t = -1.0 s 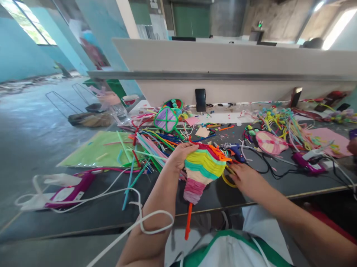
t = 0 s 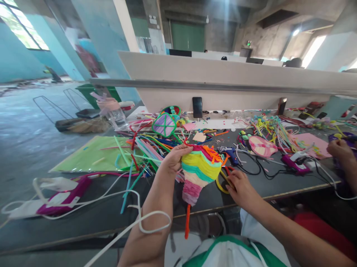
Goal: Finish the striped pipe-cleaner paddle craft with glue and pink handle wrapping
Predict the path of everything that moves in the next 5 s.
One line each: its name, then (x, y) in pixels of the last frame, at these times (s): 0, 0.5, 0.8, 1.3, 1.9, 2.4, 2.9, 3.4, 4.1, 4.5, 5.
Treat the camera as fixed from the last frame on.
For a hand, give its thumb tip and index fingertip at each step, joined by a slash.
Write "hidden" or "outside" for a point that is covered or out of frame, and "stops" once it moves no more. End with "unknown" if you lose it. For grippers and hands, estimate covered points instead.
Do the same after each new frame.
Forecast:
striped pipe-cleaner paddle: (198, 172) (199, 174) (203, 177) (203, 178) (204, 180) (204, 176) (204, 171) (209, 165) (222, 177) (218, 170) (217, 177)
red and yellow handled scissors: (223, 177) (233, 171) (250, 167) (231, 160) (227, 162) (232, 160) (238, 176) stops
left hand: (193, 149)/(192, 148) (197, 152)/(198, 152) (201, 157)/(203, 156) (203, 159)/(205, 156) (203, 160)/(207, 155) (197, 156)/(201, 152) (195, 151)/(197, 147) (187, 143)/(190, 137) (204, 156)/(208, 151) (202, 152)/(200, 153) (198, 146)/(199, 140)
right hand: (228, 187)/(225, 183) (239, 179)/(232, 166) (246, 178)/(238, 166) (238, 167)/(228, 155) (231, 167)/(226, 159) (232, 164)/(230, 160) (222, 174)/(210, 165) (215, 149)/(209, 145) (209, 153)/(201, 165) (221, 144)/(211, 153) (214, 158)/(211, 161)

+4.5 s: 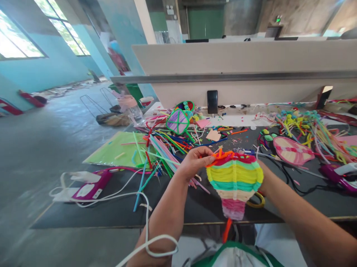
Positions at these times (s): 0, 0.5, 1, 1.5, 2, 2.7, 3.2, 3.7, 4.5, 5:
striped pipe-cleaner paddle: (234, 182) (232, 192) (234, 194) (232, 192) (229, 195) (225, 193) (223, 196) (230, 201) outside outside
left hand: (215, 159)/(213, 158) (211, 152)/(213, 143) (225, 170)/(229, 170) (226, 176)/(230, 156) (228, 166)/(228, 167) (225, 163)/(224, 166) (227, 166)/(226, 168) (247, 169)/(241, 165) outside/(225, 220) (234, 262)/(227, 212)
right hand: (240, 150)/(226, 159) (230, 168)/(226, 169) (237, 169)/(232, 171) (236, 170)/(233, 173) (233, 164)/(233, 165) (235, 166)/(232, 159) (230, 168)/(226, 169) (237, 221)/(239, 185) outside/(261, 235) outside/(253, 237)

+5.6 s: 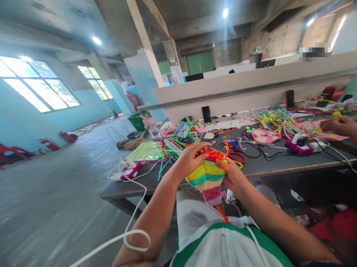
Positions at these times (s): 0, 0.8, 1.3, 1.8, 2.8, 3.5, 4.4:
striped pipe-cleaner paddle: (208, 176) (209, 174) (209, 173) (210, 176) (211, 181) (211, 182) (213, 183)
left hand: (208, 154)/(211, 148) (207, 160)/(205, 152) (209, 164)/(208, 158) (209, 164)/(209, 162) (209, 165)/(208, 168) (212, 167)/(209, 170) (211, 167)/(211, 172)
right hand: (215, 162)/(213, 156) (217, 163)/(215, 156) (218, 169)/(216, 159) (223, 173)/(218, 160) (222, 165)/(220, 166) (219, 170)/(217, 168) (218, 168)/(218, 170)

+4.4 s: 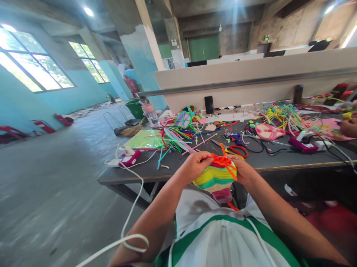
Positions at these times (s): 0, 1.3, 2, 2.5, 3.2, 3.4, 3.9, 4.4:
striped pipe-cleaner paddle: (216, 176) (204, 177) (213, 179) (216, 177) (212, 179) (210, 179) (210, 179) (213, 183)
left hand: (215, 159)/(215, 165) (200, 158)/(203, 161) (213, 163)/(215, 166) (214, 161)/(217, 161) (213, 161)/(212, 161) (213, 160)/(212, 161) (211, 164)/(212, 164) (212, 170)/(213, 171)

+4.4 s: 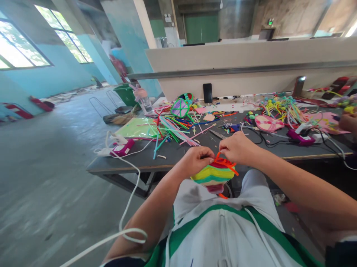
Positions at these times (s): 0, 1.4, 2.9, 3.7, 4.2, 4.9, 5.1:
striped pipe-cleaner paddle: (213, 174) (214, 173) (213, 173) (207, 173) stops
left hand: (213, 161)/(214, 161) (217, 160)/(215, 160) (215, 158)/(214, 159) (210, 155)/(210, 155) stops
right hand: (224, 151)/(223, 153) (216, 153)/(216, 148) (218, 157)/(217, 157) (216, 154)/(214, 157) (218, 163)/(214, 167) (219, 161)/(210, 154) (220, 160)/(211, 155)

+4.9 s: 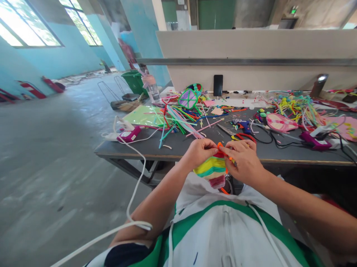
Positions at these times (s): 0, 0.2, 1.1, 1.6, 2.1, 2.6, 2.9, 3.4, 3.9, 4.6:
striped pipe-cleaner paddle: (213, 168) (214, 168) (215, 166) (216, 167) (217, 169) (217, 171) (216, 171) (214, 168) (213, 168) (218, 162)
left hand: (218, 151)/(218, 152) (219, 151)/(219, 151) (218, 150)/(219, 151) (218, 151)/(218, 151) (221, 155)/(223, 156) (221, 157)/(223, 158) (221, 158)/(224, 157) (219, 154)/(220, 154) (215, 151)/(216, 152) (220, 152)/(222, 144)
right hand: (228, 158)/(220, 149) (229, 157)/(220, 151) (227, 155)/(222, 152) (236, 152)/(228, 148) (226, 155)/(225, 154) (224, 159)/(227, 157) (223, 158)/(226, 156) (231, 163)/(222, 158) (235, 154)/(233, 161) (226, 153)/(223, 152)

